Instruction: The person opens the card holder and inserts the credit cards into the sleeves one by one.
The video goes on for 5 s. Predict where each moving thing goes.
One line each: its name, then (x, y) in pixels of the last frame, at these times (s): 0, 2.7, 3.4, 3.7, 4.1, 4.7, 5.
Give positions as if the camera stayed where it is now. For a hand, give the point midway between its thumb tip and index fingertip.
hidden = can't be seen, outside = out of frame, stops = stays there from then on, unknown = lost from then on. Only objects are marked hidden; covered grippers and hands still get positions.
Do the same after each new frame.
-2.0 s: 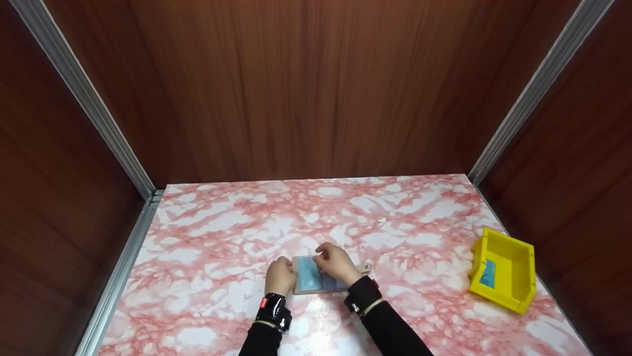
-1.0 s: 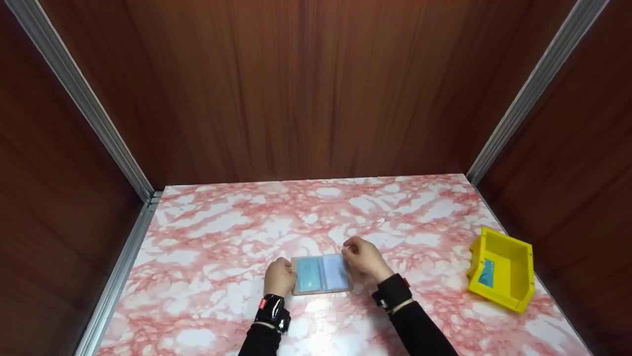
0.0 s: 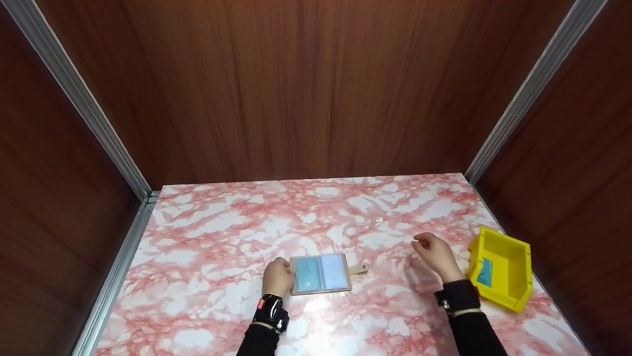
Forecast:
right hand: (419, 237) (495, 260) stops

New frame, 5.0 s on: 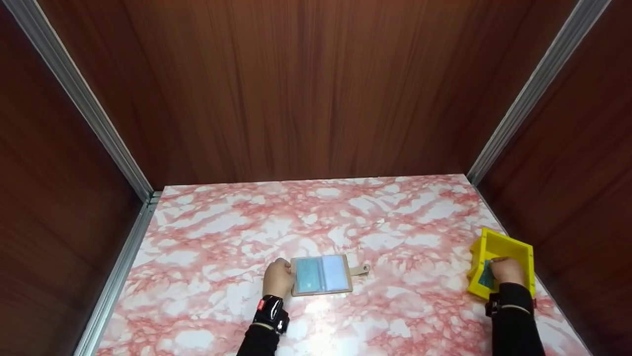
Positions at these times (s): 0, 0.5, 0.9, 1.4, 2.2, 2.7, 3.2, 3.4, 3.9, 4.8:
teal credit card: (488, 275) (488, 274) (492, 270) (501, 258) (495, 237) (456, 231) (421, 233) (407, 235) (386, 239) (356, 251)
right hand: (498, 264) (496, 267) (506, 262) (523, 247) (514, 225) (474, 218) (437, 219) (423, 222) (401, 227) (370, 238)

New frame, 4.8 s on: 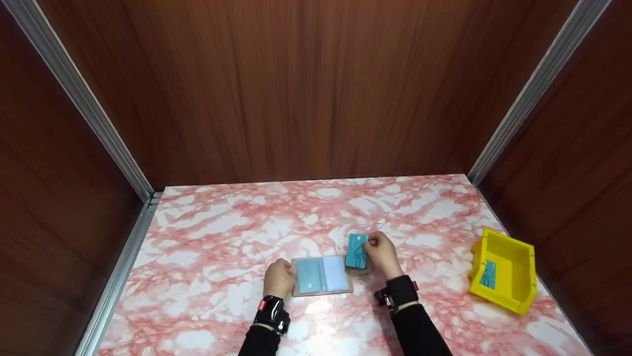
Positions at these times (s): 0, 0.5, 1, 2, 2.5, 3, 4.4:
teal credit card: (357, 251) (341, 259) (333, 266) (328, 269) (327, 270) (325, 272) (318, 274)
right hand: (371, 239) (356, 247) (345, 254) (342, 256) (341, 257) (339, 259) (331, 261)

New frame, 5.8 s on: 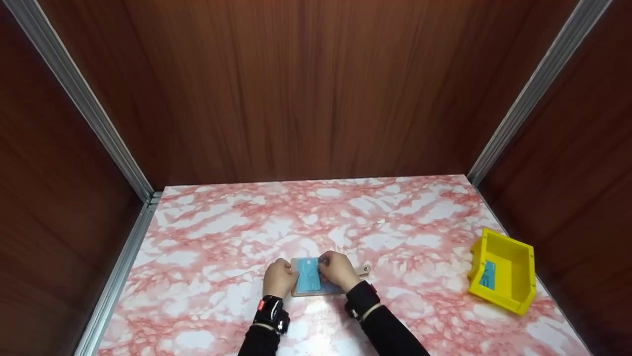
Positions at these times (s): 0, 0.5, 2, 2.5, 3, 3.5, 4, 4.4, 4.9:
right hand: (324, 260) (325, 260) (376, 243) (402, 241) (431, 238) (462, 236) (492, 241) (499, 247) (495, 256)

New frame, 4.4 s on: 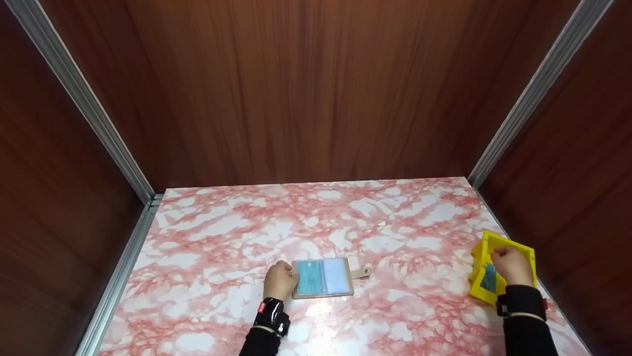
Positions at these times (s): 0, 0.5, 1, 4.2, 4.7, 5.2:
teal credit card: (490, 278) (490, 278) (490, 278) (491, 270) (497, 260) (499, 251)
right hand: (500, 249) (496, 259) (495, 266) (504, 269) (514, 257) (519, 247)

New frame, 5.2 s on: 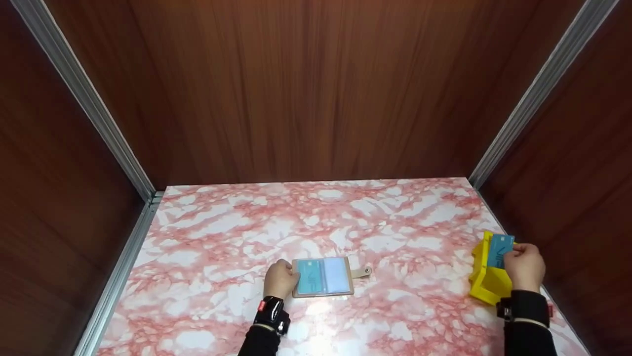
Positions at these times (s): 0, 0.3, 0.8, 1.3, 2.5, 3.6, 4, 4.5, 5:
teal credit card: (500, 251) (496, 245) (463, 237) (428, 234) (374, 248) (339, 261) (330, 265) stops
left hand: (299, 268) (299, 268) (299, 268) (299, 268) (299, 268) (317, 257) (320, 256) stops
right hand: (520, 248) (514, 241) (481, 233) (446, 227) (390, 240) (352, 252) (344, 256) stops

